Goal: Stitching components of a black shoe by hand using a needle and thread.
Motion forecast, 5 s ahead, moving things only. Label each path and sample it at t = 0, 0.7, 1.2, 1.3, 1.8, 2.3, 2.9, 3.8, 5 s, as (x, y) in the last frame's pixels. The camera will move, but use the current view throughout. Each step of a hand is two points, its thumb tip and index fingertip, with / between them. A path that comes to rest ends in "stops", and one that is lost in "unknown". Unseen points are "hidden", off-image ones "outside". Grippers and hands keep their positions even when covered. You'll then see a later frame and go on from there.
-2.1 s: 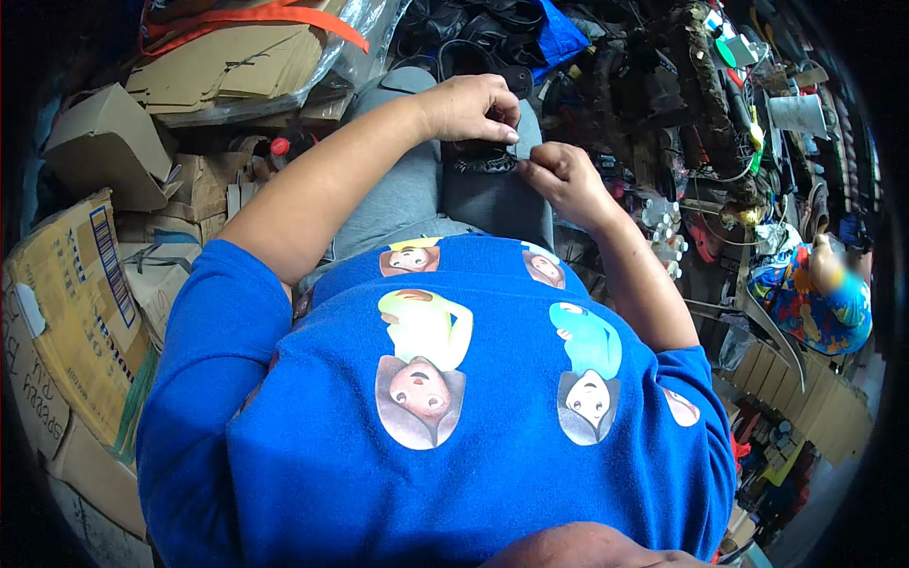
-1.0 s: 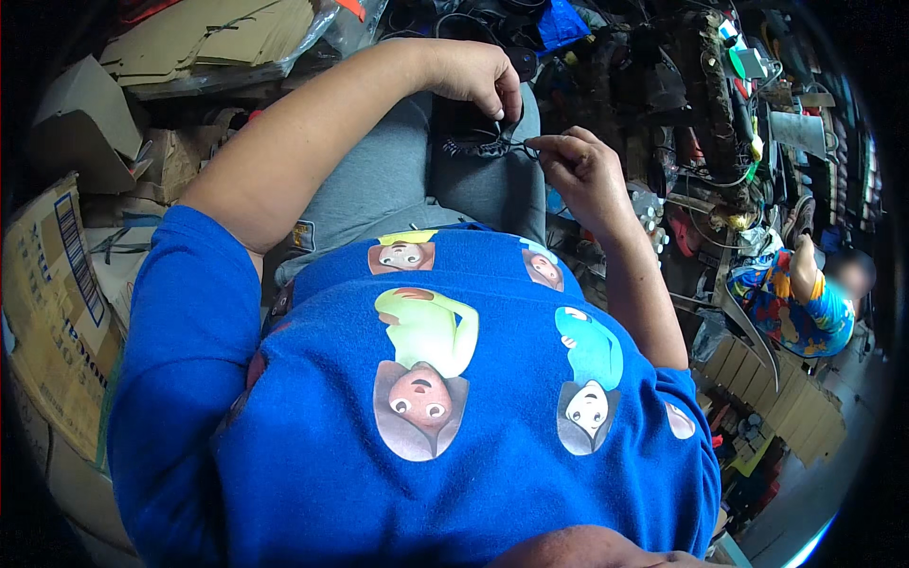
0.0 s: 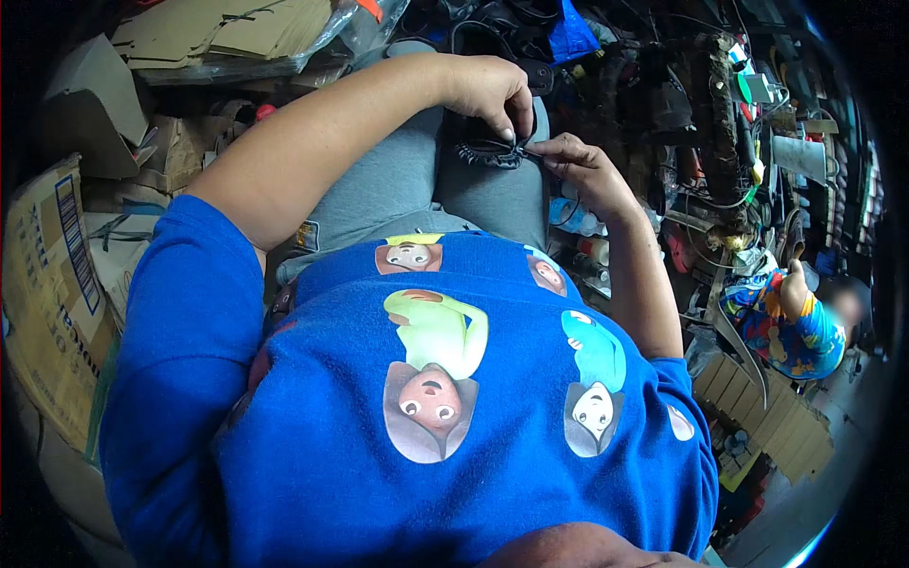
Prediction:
black thread with needle: (520, 148) (508, 148) (502, 148) (501, 147) (500, 147) (501, 149) (497, 149) (506, 152) (527, 169)
left hand: (503, 142)/(521, 137) (432, 70)/(464, 58) (458, 132)/(476, 131) (458, 133)/(479, 133) (464, 134)/(480, 134) (462, 142)/(472, 133) (473, 143)/(482, 130) (470, 143)/(478, 130) (486, 139)/(483, 133)
right hand: (545, 165)/(528, 149) (529, 174)/(517, 153) (536, 170)/(514, 152) (533, 166)/(513, 150) (528, 167)/(510, 149) (521, 169)/(511, 147) (522, 164)/(516, 150) (524, 166)/(529, 157) (555, 200)/(557, 198)

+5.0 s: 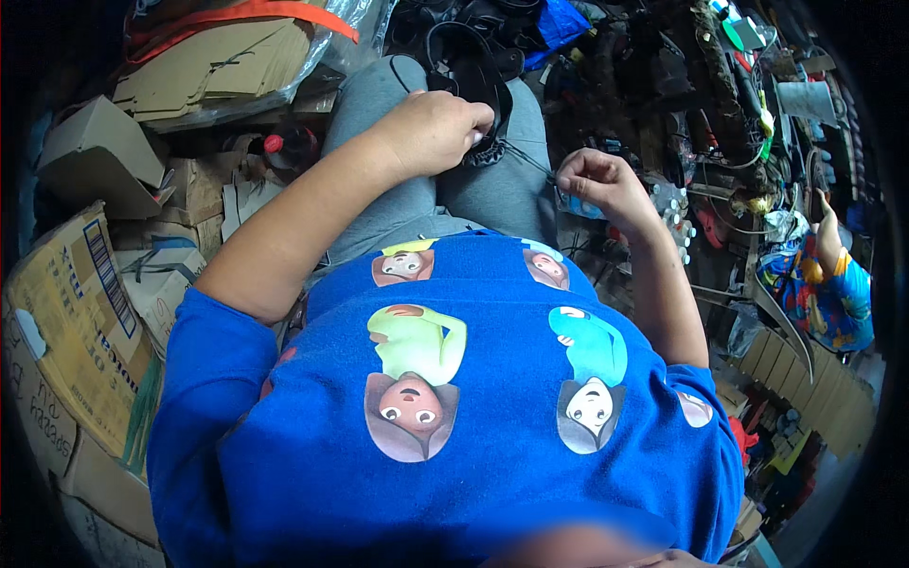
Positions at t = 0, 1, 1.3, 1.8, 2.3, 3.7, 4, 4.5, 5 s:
black thread with needle: (525, 158) (516, 178) (535, 182) (529, 158) (527, 161) (509, 136) (504, 142) (511, 132) (506, 143)
left hand: (479, 135)/(477, 130) (506, 164)/(472, 140) (501, 164)/(473, 140) (508, 161)/(475, 141) (503, 157)/(476, 140) (476, 136)/(481, 131) (399, 131)/(415, 129) (409, 131)/(422, 149) (286, 128)/(287, 110)
right hand: (559, 185)/(561, 183) (526, 206)/(534, 187) (575, 233)/(582, 223) (595, 182)/(595, 195) (540, 181)/(540, 168) (534, 146)/(530, 142) (559, 152)/(548, 145) (587, 109)/(573, 118) (636, 192)/(634, 180)

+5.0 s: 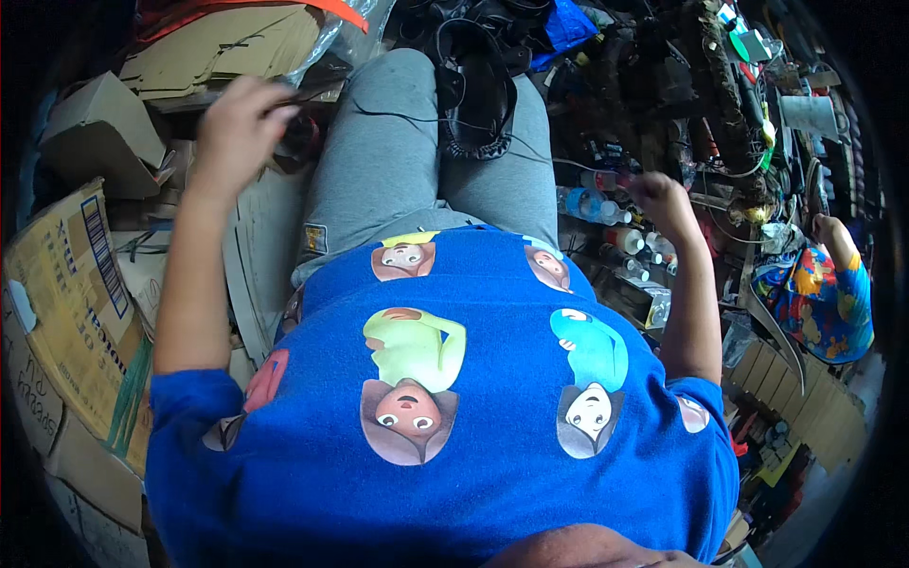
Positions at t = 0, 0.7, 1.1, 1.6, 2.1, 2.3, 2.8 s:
left hand: (288, 114)/(289, 96) (493, 128)/(492, 117) (483, 127)/(502, 128) (472, 131)/(498, 130) (483, 116)/(496, 101) (435, 134)/(448, 112) (390, 26)/(397, 65)
right hand: (636, 195)/(634, 184) (530, 138)/(521, 126) (524, 151)/(514, 137) (532, 138)/(512, 135) (509, 135)/(502, 129) (593, 132)/(575, 133) (538, 149)/(554, 146)

